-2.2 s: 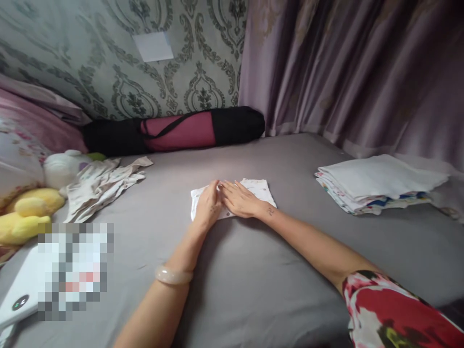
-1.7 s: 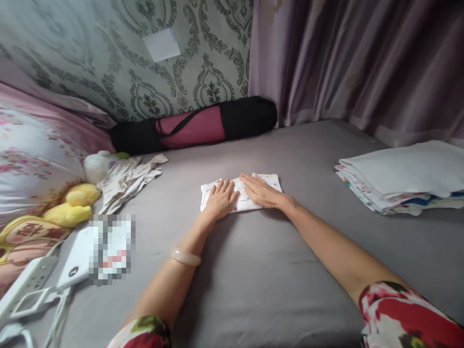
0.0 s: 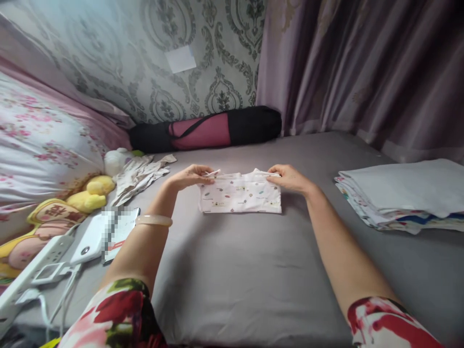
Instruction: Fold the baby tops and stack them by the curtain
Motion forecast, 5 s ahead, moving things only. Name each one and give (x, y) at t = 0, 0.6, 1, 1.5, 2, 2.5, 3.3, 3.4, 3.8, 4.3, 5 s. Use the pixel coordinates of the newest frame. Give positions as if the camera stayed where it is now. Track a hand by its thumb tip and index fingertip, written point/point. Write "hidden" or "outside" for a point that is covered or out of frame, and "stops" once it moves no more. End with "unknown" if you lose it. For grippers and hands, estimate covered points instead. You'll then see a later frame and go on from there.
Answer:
white baby top with colored dots: (240, 192) (245, 201) (247, 205) (242, 204) stops
left hand: (214, 182)/(216, 179) (215, 206)/(221, 202) (224, 197)/(229, 195) (238, 206)/(237, 193) (238, 212)/(237, 192) (239, 211)/(237, 194) (228, 199)/(224, 190) (228, 200)/(224, 190) (232, 202)/(232, 189) (237, 207)/(235, 194) (215, 197)/(208, 195)
right hand: (267, 178)/(266, 177) (278, 195)/(273, 196) (261, 190)/(254, 190) (240, 203)/(238, 190) (240, 204)/(238, 190) (241, 207)/(240, 191) (258, 199)/(266, 187) (258, 200)/(266, 188) (254, 201)/(257, 186) (241, 207)/(238, 193) (277, 196)/(277, 192)

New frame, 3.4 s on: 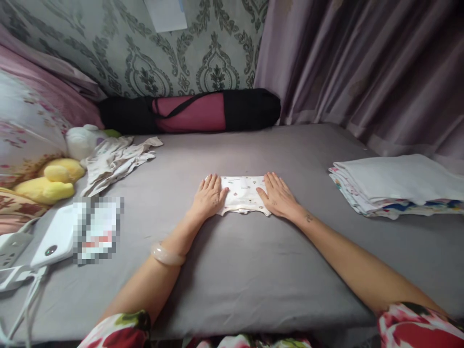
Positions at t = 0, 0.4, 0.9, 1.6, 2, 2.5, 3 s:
white baby top with colored dots: (244, 193) (244, 193) (244, 193) (241, 193) (242, 195) (271, 185) (414, 165)
left hand: (226, 189)/(220, 178) (233, 190)/(230, 177) (237, 196)/(234, 182) (212, 185)/(203, 183) (219, 190)/(208, 192) (259, 161)/(246, 140) (367, 154)/(368, 142)
right hand: (258, 189)/(265, 176) (255, 190)/(256, 174) (241, 195)/(237, 181) (278, 185)/(276, 181) (275, 190)/(278, 194) (307, 184)/(305, 177) (460, 155)/(438, 148)

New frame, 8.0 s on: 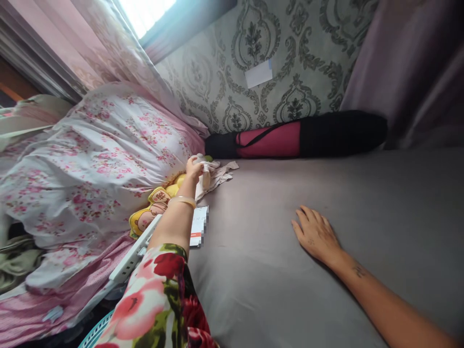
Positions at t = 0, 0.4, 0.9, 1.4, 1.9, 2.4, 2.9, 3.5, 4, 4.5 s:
pale pink long-sleeved baby top: hidden (237, 164) (292, 170) (319, 179) (334, 249) (349, 238) (365, 238) (361, 254) (390, 217) (414, 214)
right hand: (296, 221)/(295, 212) (299, 223)/(295, 213) (319, 200)/(331, 178) (353, 225)/(343, 208) (443, 196)/(385, 181) (429, 202)/(404, 204) outside unknown

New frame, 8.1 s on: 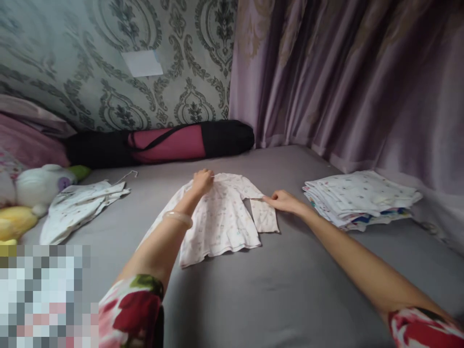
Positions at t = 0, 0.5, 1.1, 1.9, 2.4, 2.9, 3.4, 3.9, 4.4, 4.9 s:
left hand: (212, 178)/(213, 177) (240, 184)/(243, 179) (246, 188)/(244, 179) (249, 189)/(244, 178) (245, 191)/(243, 178) (249, 189)/(243, 178) (183, 200)/(180, 195) (150, 245)/(142, 246) (107, 207)/(105, 210) (105, 216)/(108, 211)
right hand: (262, 197)/(272, 203) (260, 203)/(259, 200) (290, 188)/(286, 189) (279, 179)/(279, 181) (239, 182)/(240, 176) (275, 185)/(279, 179) (270, 181)/(274, 175) (194, 189)/(186, 187) (186, 190)/(185, 185) (179, 196)/(182, 186)

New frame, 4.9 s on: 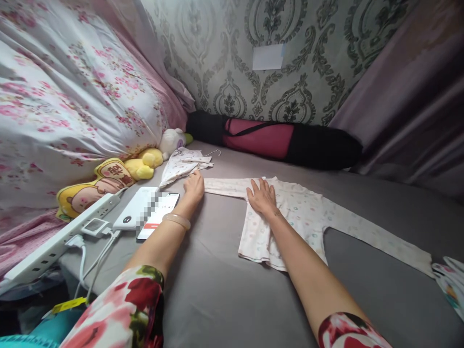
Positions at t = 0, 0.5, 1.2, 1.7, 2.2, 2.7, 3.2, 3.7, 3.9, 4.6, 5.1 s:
left hand: (196, 179)/(197, 175) (260, 186)/(257, 180) (212, 181)/(210, 176) (231, 206)/(225, 209) (251, 241)/(239, 243) (242, 232)/(245, 219) (241, 236)/(236, 239) (249, 205)/(243, 211) (250, 207)/(246, 212) (251, 204)/(250, 201) (243, 210)/(247, 207)
right hand: (249, 189)/(252, 181) (251, 196)/(254, 181) (248, 188)/(252, 180) (327, 229)/(322, 235) (329, 276)/(332, 285) (338, 275)/(325, 262) (339, 289)/(329, 283) (325, 227)/(325, 234) (321, 227)/(322, 233) (328, 228)/(327, 226) (331, 232)/(330, 230)

